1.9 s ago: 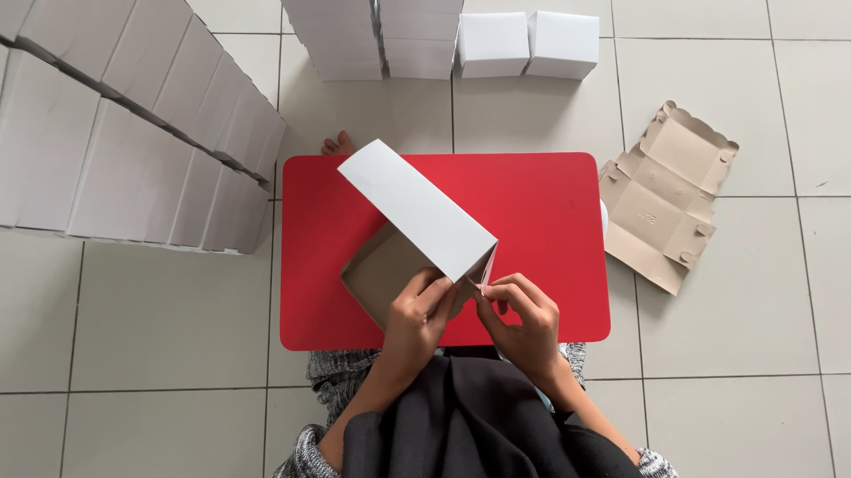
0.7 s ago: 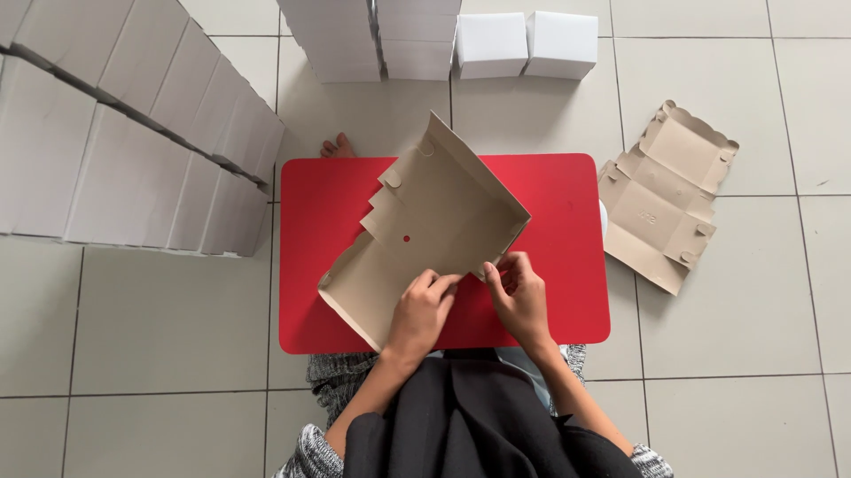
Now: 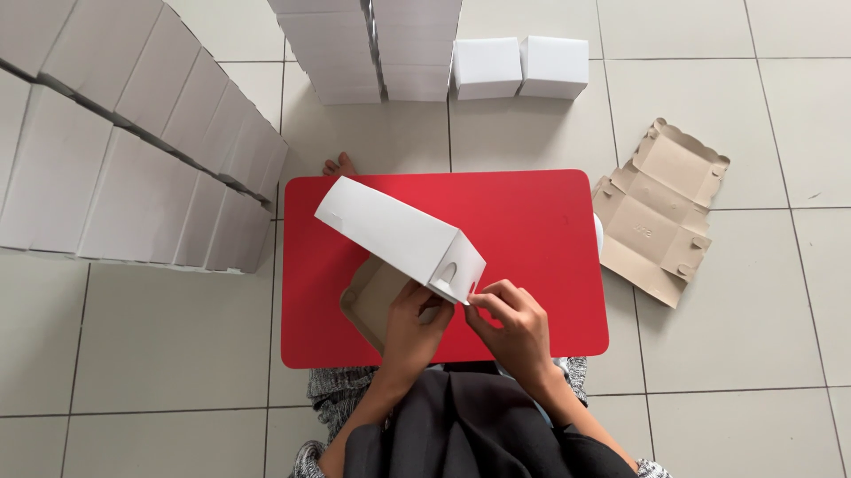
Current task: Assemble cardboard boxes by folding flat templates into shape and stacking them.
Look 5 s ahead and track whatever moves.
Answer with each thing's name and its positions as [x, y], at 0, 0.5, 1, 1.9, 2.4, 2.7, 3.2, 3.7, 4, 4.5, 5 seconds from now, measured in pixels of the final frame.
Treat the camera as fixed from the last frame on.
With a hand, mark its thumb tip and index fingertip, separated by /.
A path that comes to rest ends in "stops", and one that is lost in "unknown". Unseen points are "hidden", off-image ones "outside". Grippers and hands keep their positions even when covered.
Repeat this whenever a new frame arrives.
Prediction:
white cardboard box: [406, 255] [405, 249] [421, 239] [475, 277] [473, 277] [467, 276] [452, 281] [444, 283] [447, 283] [452, 278] [463, 277]
left hand: [453, 292]/[459, 283] [458, 300]/[458, 295] [461, 299]/[454, 306] [506, 291]/[501, 303] [448, 239]/[473, 251] [476, 264]/[475, 267] [462, 284]/[458, 276] [474, 278]/[472, 273] [476, 292]/[466, 266] [495, 339]/[490, 283] [508, 331]/[512, 336]
right hand: [473, 302]/[470, 304] [461, 308]/[462, 305] [532, 265]/[507, 251] [538, 278]/[548, 236] [524, 271]/[525, 243] [521, 267]/[515, 238] [469, 285]/[479, 259] [473, 270]/[472, 268] [464, 271]/[461, 266] [465, 285]/[459, 259] [471, 277]/[473, 255]

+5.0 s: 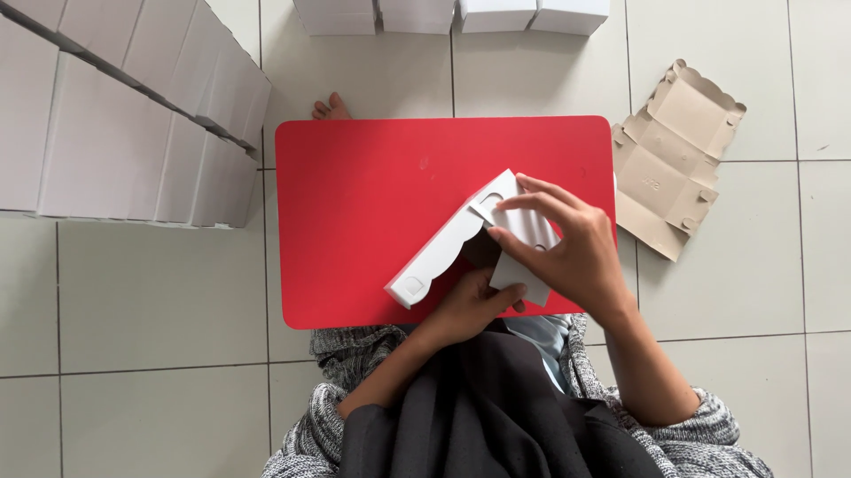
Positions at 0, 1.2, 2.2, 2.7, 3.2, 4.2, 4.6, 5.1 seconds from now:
white cardboard box: [481, 232] [476, 226] [475, 232] [522, 281] [493, 234] [458, 227] [463, 101] outside
left hand: [525, 288]/[527, 293] [510, 249]/[509, 260] [343, 258]/[345, 236] [497, 282]/[476, 215] [459, 239]/[451, 188] [425, 269]/[400, 223] [428, 163]/[403, 132] outside
right hand: [494, 233]/[498, 210] [517, 251]/[532, 268] [582, 210]/[573, 192] [532, 225]/[558, 195] [515, 303]/[503, 269] [513, 238]/[509, 209] [521, 118]/[519, 86] outside

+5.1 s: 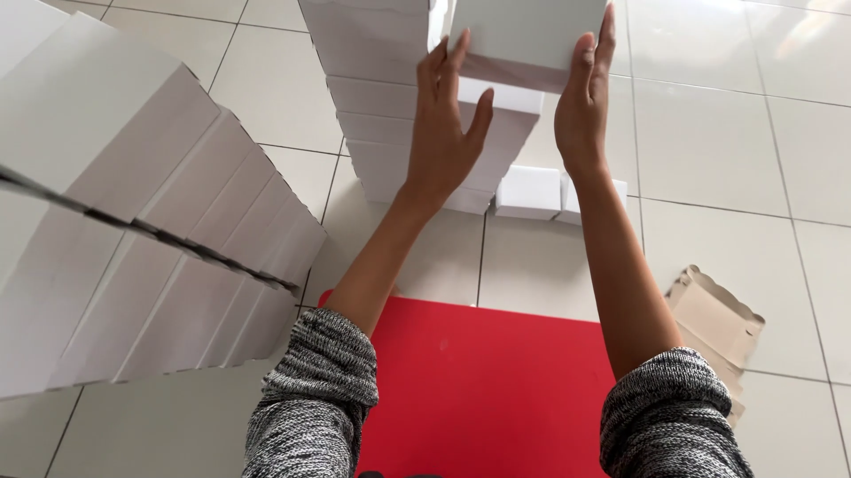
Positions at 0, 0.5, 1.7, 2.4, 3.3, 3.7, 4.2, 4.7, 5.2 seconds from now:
white cardboard box: [525, 37] [503, 61] hidden hidden hidden hidden hidden hidden hidden
brown and white cardboard box template: [709, 339] [709, 339] [670, 362] [676, 353] [515, 363] [494, 356] [486, 389] [482, 418] [479, 413]
left hand: [487, 90]/[463, 33] [473, 130]/[449, 81] [607, 422]/[608, 427] [615, 417]/[604, 414] [486, 326]/[479, 311] [472, 443]/[479, 422] outside outside [496, 443]/[489, 399]
right hand: [591, 41]/[613, 6] [566, 86]/[591, 64] [646, 453]/[653, 408] [718, 421]/[706, 405] outside [498, 476]/[505, 431] outside/[502, 477] outside [504, 438]/[511, 399]

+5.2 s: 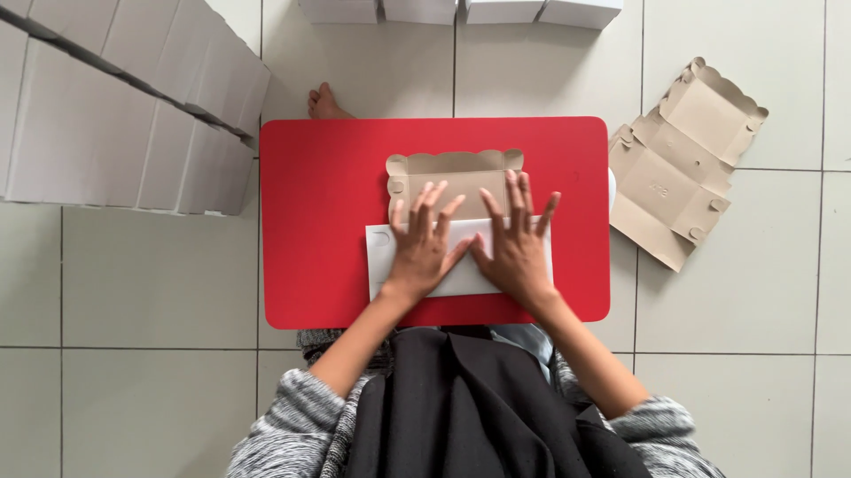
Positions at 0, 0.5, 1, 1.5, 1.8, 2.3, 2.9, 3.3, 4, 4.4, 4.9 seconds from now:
brown and white cardboard box template: [459, 228] [458, 228] [458, 226] [462, 225] [478, 184] [457, 195] [422, 211] [420, 207] [423, 183] [427, 218] [389, 208]
left hand: [471, 239]/[461, 197] [470, 228]/[444, 171] [467, 219]/[459, 174] [452, 167]/[460, 158] [482, 168]/[467, 158] [536, 238]/[516, 226] [489, 242]/[489, 234] [485, 243]/[490, 236] [457, 237]/[455, 234] [363, 307]/[363, 294] [407, 267]/[401, 249]
right hand: [479, 233]/[482, 190] [465, 182]/[478, 155] [462, 205]/[460, 173] [511, 185]/[550, 142] [553, 198]/[560, 196] [539, 229]/[549, 228] [501, 236]/[508, 248] [494, 237]/[501, 249] [503, 237]/[525, 210] [532, 157]/[538, 145] [452, 237]/[463, 237]

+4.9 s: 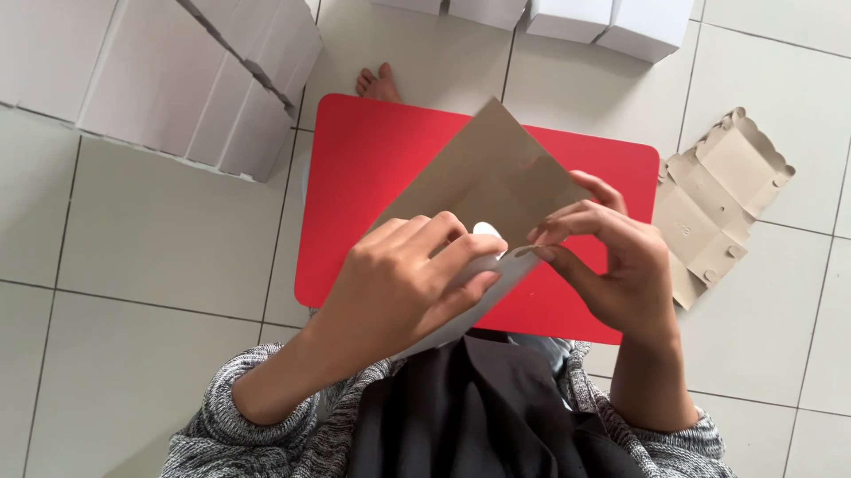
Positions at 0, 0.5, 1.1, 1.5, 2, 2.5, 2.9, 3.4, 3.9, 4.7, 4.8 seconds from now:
brown and white cardboard box template: [479, 206] [478, 206] [485, 206] [495, 222] [497, 178] [486, 179] [482, 176] [430, 211] [465, 207] stops
left hand: [492, 267]/[489, 248] [494, 305]/[485, 270] [509, 315]/[517, 274] [533, 359]/[552, 358] [500, 286]/[503, 246] [497, 259]/[510, 238] [505, 253]/[511, 222] [495, 270]/[476, 282] [464, 277]/[470, 241] [500, 284]/[528, 264] [503, 290]/[520, 257]
right hand: [535, 244]/[549, 247] [523, 249]/[528, 265] [528, 278]/[536, 219] [557, 323]/[586, 294] [586, 228]/[607, 207] [612, 166]/[618, 153] [600, 188]/[614, 146] [502, 289]/[524, 269] [555, 287]/[561, 296] [524, 276]/[533, 278] [524, 276]/[528, 278]

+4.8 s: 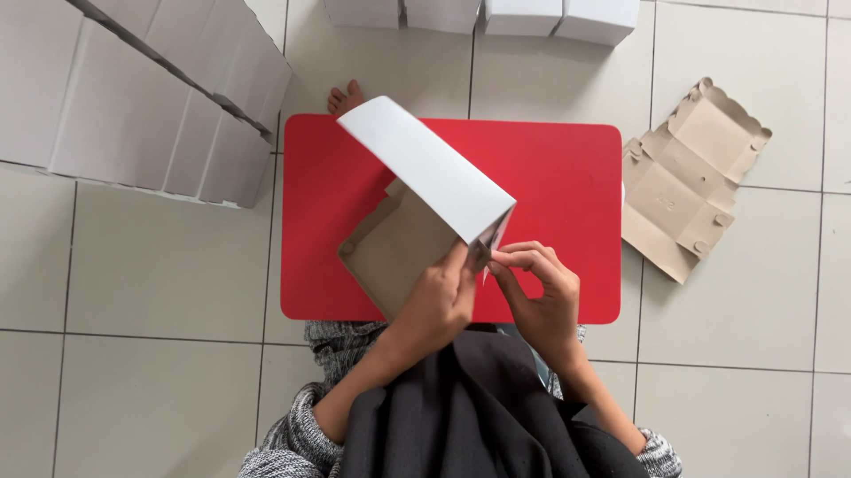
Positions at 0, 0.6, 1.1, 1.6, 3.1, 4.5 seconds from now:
brown and white cardboard box template: [423, 202] [434, 201] [424, 191] [416, 201] [464, 202] [477, 212]
left hand: [470, 276]/[484, 243] [460, 277]/[480, 247] [464, 248]/[465, 234] [472, 247]/[478, 240] [506, 318]/[496, 237] [495, 246]/[496, 255]
right hand: [488, 261]/[491, 261] [501, 242]/[513, 248] [481, 260]/[483, 262] [488, 257]/[488, 258] [530, 286]/[529, 200] [568, 217]/[571, 171]

